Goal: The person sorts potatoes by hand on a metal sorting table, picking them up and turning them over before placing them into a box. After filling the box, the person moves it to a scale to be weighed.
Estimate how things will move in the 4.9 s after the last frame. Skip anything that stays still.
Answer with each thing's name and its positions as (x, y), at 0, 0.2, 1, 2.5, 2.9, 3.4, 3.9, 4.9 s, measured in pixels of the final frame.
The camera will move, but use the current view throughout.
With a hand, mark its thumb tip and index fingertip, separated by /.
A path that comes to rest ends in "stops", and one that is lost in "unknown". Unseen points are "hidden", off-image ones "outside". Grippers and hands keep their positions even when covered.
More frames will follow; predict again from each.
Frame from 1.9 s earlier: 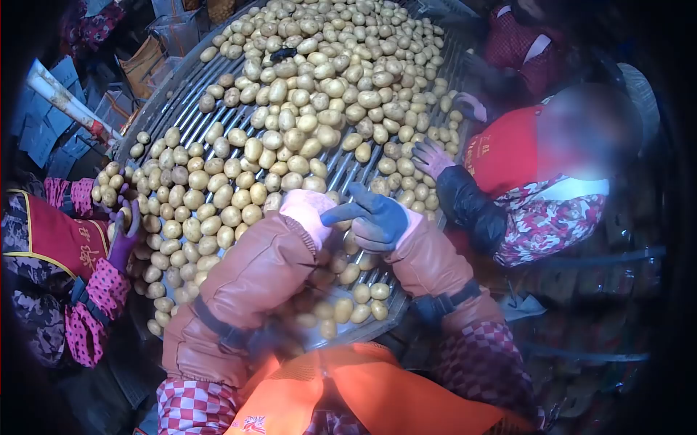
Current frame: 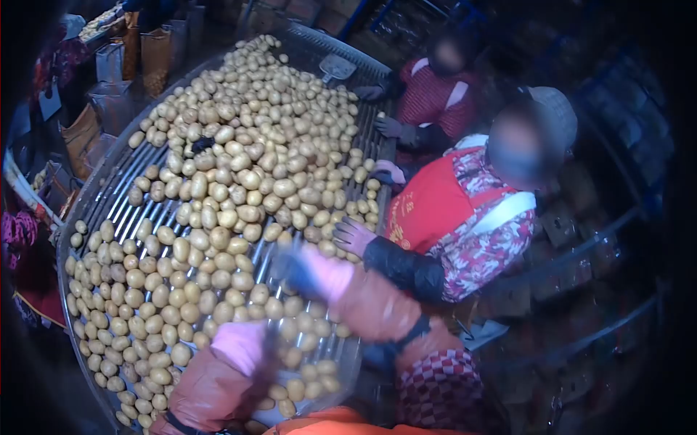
left hand: (260, 345)/(263, 334) (236, 340)/(228, 314) (201, 350)/(185, 328) (194, 347)/(181, 330) stops
right hand: (282, 261)/(277, 259) (396, 153)/(386, 147) (300, 282)/(304, 261) (302, 281)/(303, 262) stops

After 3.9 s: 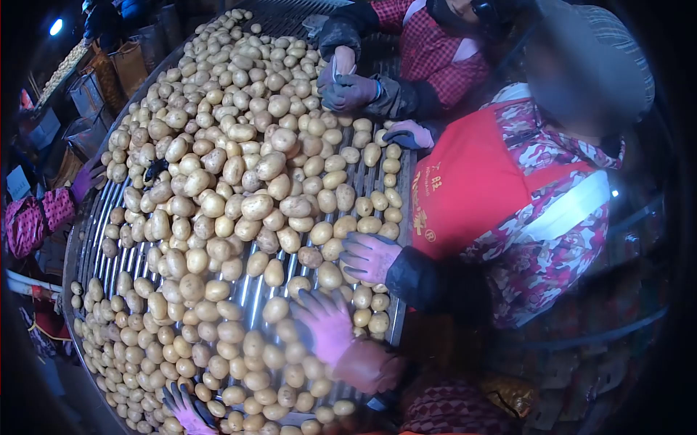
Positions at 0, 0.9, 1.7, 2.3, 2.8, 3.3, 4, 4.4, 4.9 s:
left hand: (197, 401)/(183, 385) (197, 401)/(184, 385) (198, 402)/(183, 386) (198, 400)/(183, 382) (229, 364)/(232, 354) (140, 333)/(134, 314) (140, 371)/(157, 348) (160, 372)/(171, 349) (197, 381)/(177, 364)

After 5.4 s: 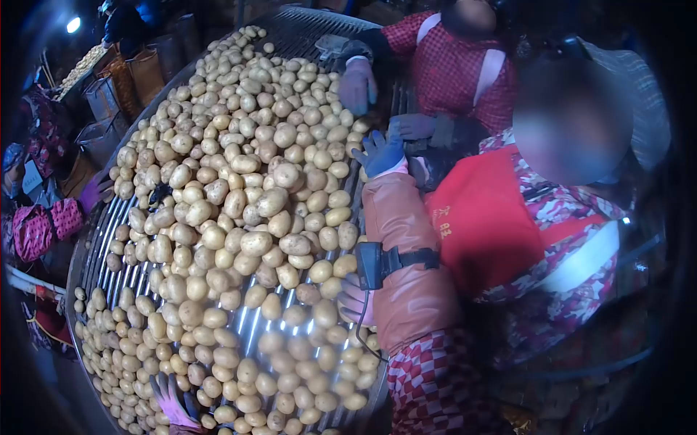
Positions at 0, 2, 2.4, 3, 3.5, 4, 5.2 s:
left hand: (188, 392)/(169, 377) (348, 264)/(356, 242) (366, 275)/(372, 255) (367, 280)/(370, 250) (363, 259)/(373, 238) (355, 256)/(356, 245) (358, 278)/(375, 258)
right hand: (398, 121)/(383, 123) (347, 257)/(338, 239) unknown

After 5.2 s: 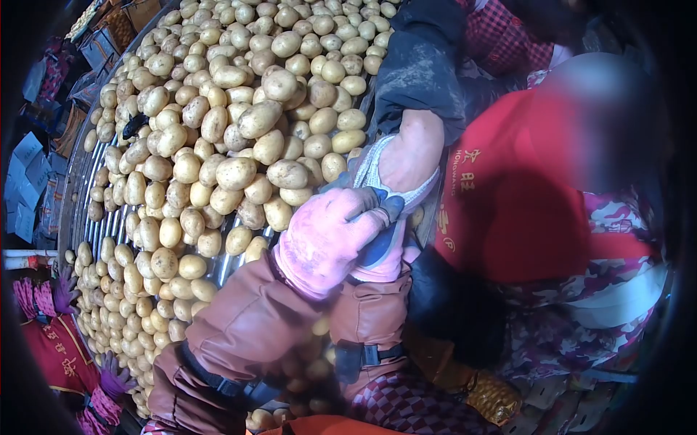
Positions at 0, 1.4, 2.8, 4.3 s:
left hand: (364, 234)/(393, 209) (399, 188)/(393, 166) (362, 256)/(365, 210) (352, 165)/(345, 127)
right hand: (384, 201)/(366, 196) (404, 225)/(383, 191) (374, 199)/(388, 165) (391, 161)/(377, 142)

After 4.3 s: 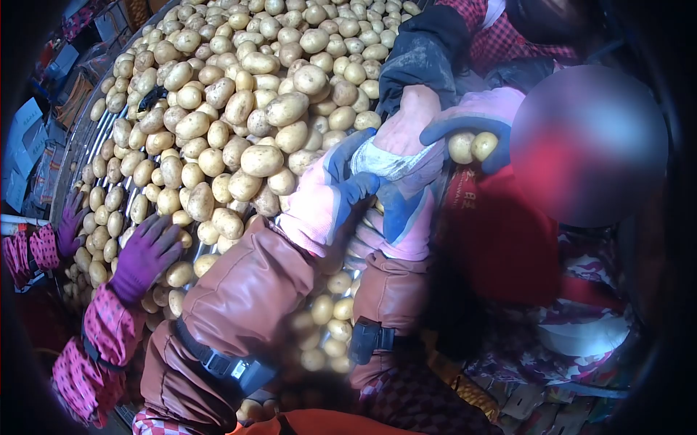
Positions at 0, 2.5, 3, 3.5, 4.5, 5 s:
left hand: (383, 177)/(375, 137) (193, 392)/(186, 372) (204, 411)/(193, 399) (119, 415)/(116, 398) (160, 360)/(157, 341) (197, 390)/(175, 366)
right hand: (409, 172)/(398, 151) (315, 391)/(298, 362) (251, 382)/(234, 367) (284, 325)/(246, 332) (306, 332)/(273, 303) (236, 342)/(235, 318)

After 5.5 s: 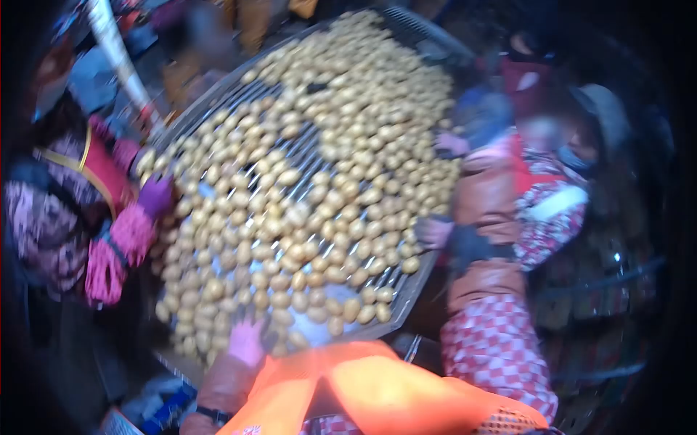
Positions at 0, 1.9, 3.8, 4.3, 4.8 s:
left hand: (274, 335)/(267, 313) (412, 298)/(420, 168) (346, 212)/(425, 203) (376, 289)/(346, 189) (291, 298)/(291, 297)
right hand: (472, 124)/(474, 115) (438, 249)/(500, 186) (362, 227)/(357, 195) (409, 231)/(438, 153) (487, 123)/(488, 108)

